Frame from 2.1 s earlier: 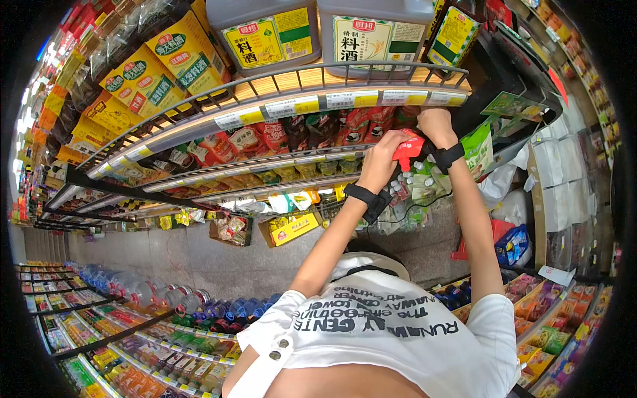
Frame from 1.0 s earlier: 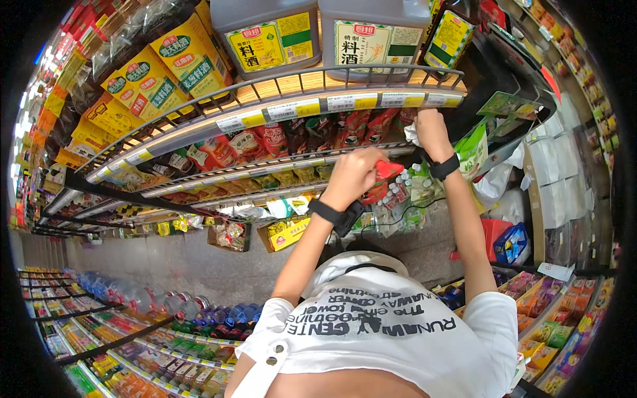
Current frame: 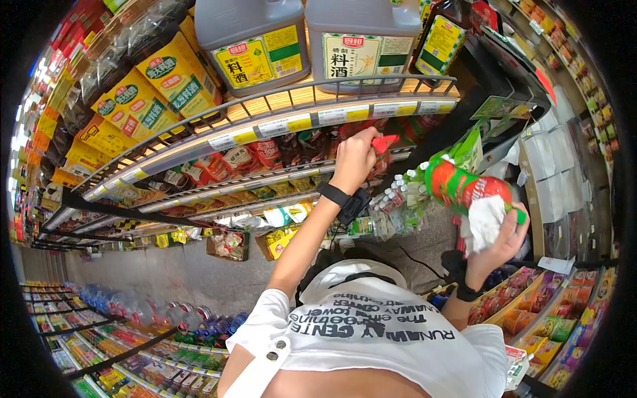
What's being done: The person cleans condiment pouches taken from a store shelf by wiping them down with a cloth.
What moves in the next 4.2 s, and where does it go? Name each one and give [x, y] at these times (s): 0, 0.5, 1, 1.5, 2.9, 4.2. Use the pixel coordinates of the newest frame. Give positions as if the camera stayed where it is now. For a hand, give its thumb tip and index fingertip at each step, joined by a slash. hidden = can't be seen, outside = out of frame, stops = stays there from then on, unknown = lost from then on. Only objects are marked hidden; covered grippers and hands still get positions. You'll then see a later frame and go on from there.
red sauce pouch: [381, 149] [411, 130] [413, 126] [405, 128] [391, 133] [391, 133]
red and green ketchup pouch: [466, 189] [468, 217] [461, 218] [449, 215] [330, 201] [328, 200]
white cloth: [483, 222] [483, 250] [473, 249] [462, 246] [296, 158] [311, 139]
left hand: [371, 144]/[378, 137] [393, 129]/[403, 118] [398, 123]/[402, 108] [396, 118]/[398, 111] [286, 210]/[322, 180] [284, 209]/[339, 190]
right hand: [511, 211]/[508, 204] [510, 234]/[508, 229] [497, 232]/[496, 228] [483, 227]/[485, 223] [320, 178]/[287, 153] [353, 164]/[327, 130]

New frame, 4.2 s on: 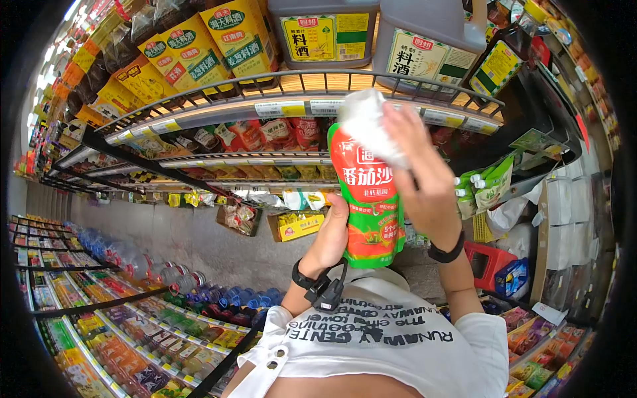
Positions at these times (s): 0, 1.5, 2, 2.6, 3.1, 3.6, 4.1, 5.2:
red and green ketchup pouch: [368, 189] [362, 178] [380, 185] [365, 166] [368, 168] [360, 162] [380, 159] [367, 185]
white cloth: [370, 124] [350, 247] [483, 140] [378, 220] [430, 116] [391, 251] hidden [377, 106]
left hand: [325, 187]/[378, 183] [287, 189]/[365, 175] [324, 173]/[390, 175] [309, 157]/[372, 154] [312, 153]/[370, 146] [299, 162]/[362, 149] [353, 166]/[364, 137] [322, 162]/[385, 147]
right hand: [405, 158]/[389, 119] [368, 263]/[348, 249] [502, 174]/[496, 139] [408, 235]/[387, 222] [440, 142]/[433, 109] [409, 267]/[395, 260] [377, 221]/[388, 188] [388, 138]/[385, 93]

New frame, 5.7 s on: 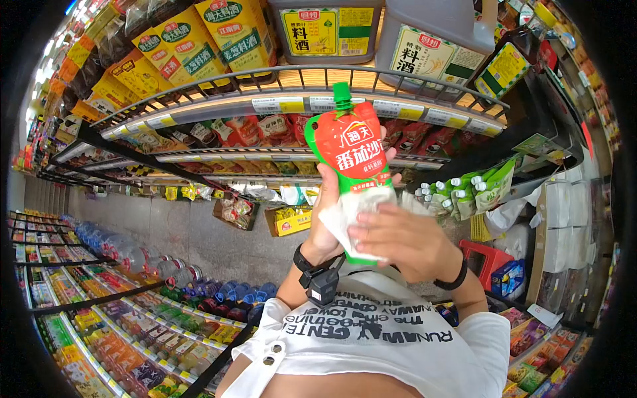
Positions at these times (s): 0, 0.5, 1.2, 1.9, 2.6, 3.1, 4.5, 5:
red and green ketchup pouch: [355, 177] [359, 177] [374, 176] [368, 182] [340, 167] [327, 168] [299, 186] [301, 195]
white cloth: [353, 219] [450, 190] [438, 162] [418, 122] [371, 183] [423, 201] [320, 249] [315, 264]
left hand: [314, 158]/[364, 126] [305, 148]/[372, 132] [382, 184]/[382, 139] [340, 165]/[372, 144] [308, 146]/[329, 125] [286, 146]/[323, 121] [251, 199]/[287, 162] [244, 208]/[302, 174]
right hand: [379, 248]/[363, 241] [470, 181]/[459, 173] [415, 206]/[405, 203] [412, 124]/[413, 86] [397, 222]/[370, 208] [458, 203]/[445, 188] [327, 255]/[311, 261] [325, 276]/[307, 278]

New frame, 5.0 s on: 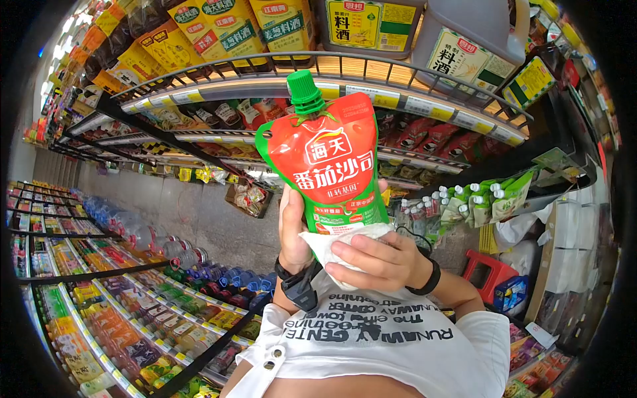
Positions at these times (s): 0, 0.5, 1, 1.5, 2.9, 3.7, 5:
red and green ketchup pouch: [333, 179] [336, 177] [336, 166] [338, 156] [321, 160] [331, 163] [385, 143]
white cloth: [341, 251] [350, 255] [424, 223] [406, 265] [431, 244] [398, 249] [386, 261]
left hand: [275, 187]/[335, 160] [271, 188]/[344, 159] [336, 178]/[329, 124] [341, 164]/[319, 115] [338, 204]/[342, 125] [322, 174]/[324, 124] [390, 153]/[386, 113]
right hand: [350, 264]/[333, 264] [355, 270]/[342, 269] [406, 239]/[418, 222] [393, 236]/[398, 226] [407, 231]/[403, 208] [383, 233]/[381, 227] [381, 248]/[381, 236]

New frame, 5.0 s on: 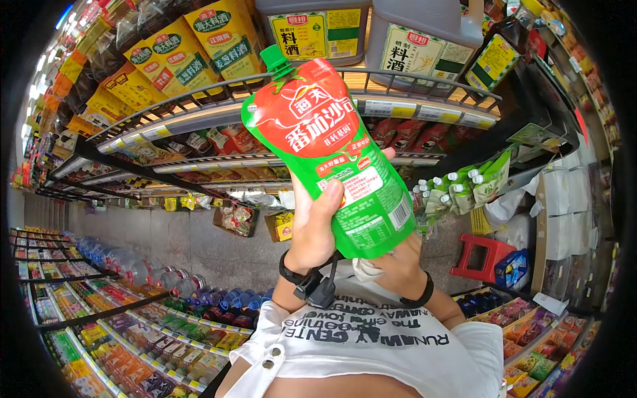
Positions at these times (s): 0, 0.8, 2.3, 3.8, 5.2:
red and green ketchup pouch: [336, 159] [352, 163] [448, 215] [474, 177] [450, 138]
white cloth: [366, 269] [406, 259] [444, 259] [468, 218] [455, 152]
left hand: [338, 173]/[337, 126] [348, 177]/[340, 132] [413, 232]/[437, 216] [413, 139]/[393, 112] [418, 137]/[421, 116]
right hand: [360, 256]/[357, 245] [383, 238]/[396, 220] [452, 213]/[453, 219] [483, 192]/[481, 178] [459, 142]/[457, 136]

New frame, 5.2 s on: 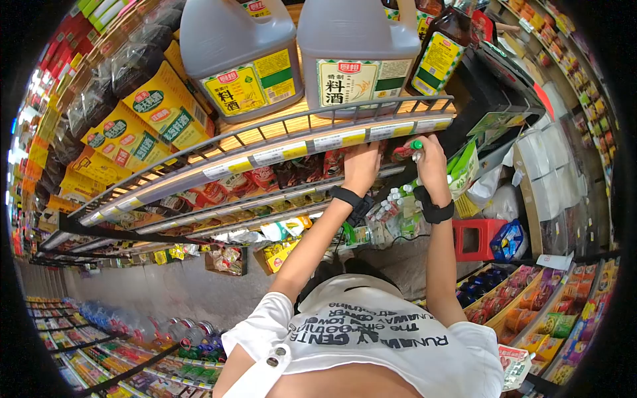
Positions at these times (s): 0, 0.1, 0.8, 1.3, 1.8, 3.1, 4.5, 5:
white cloth: [417, 159] [409, 153] [405, 157] [402, 164] [397, 174] [499, 242] [255, 296] [188, 261]
dark brown black pepper sauce pouch: [309, 169] [309, 169] [309, 169] [309, 169] [309, 169] [309, 169] [273, 259] [236, 272]
left hand: [377, 152]/[376, 131] [379, 152]/[378, 130] [383, 155]/[373, 138] [307, 227]/[307, 216] [236, 243]/[235, 234] unknown
right hand: [418, 148]/[415, 143] [412, 143]/[409, 138] [397, 131]/[398, 123] [388, 142]/[406, 128] [398, 155]/[401, 153] [519, 246]/[545, 217] [247, 270]/[256, 224] [202, 266]/[183, 269]

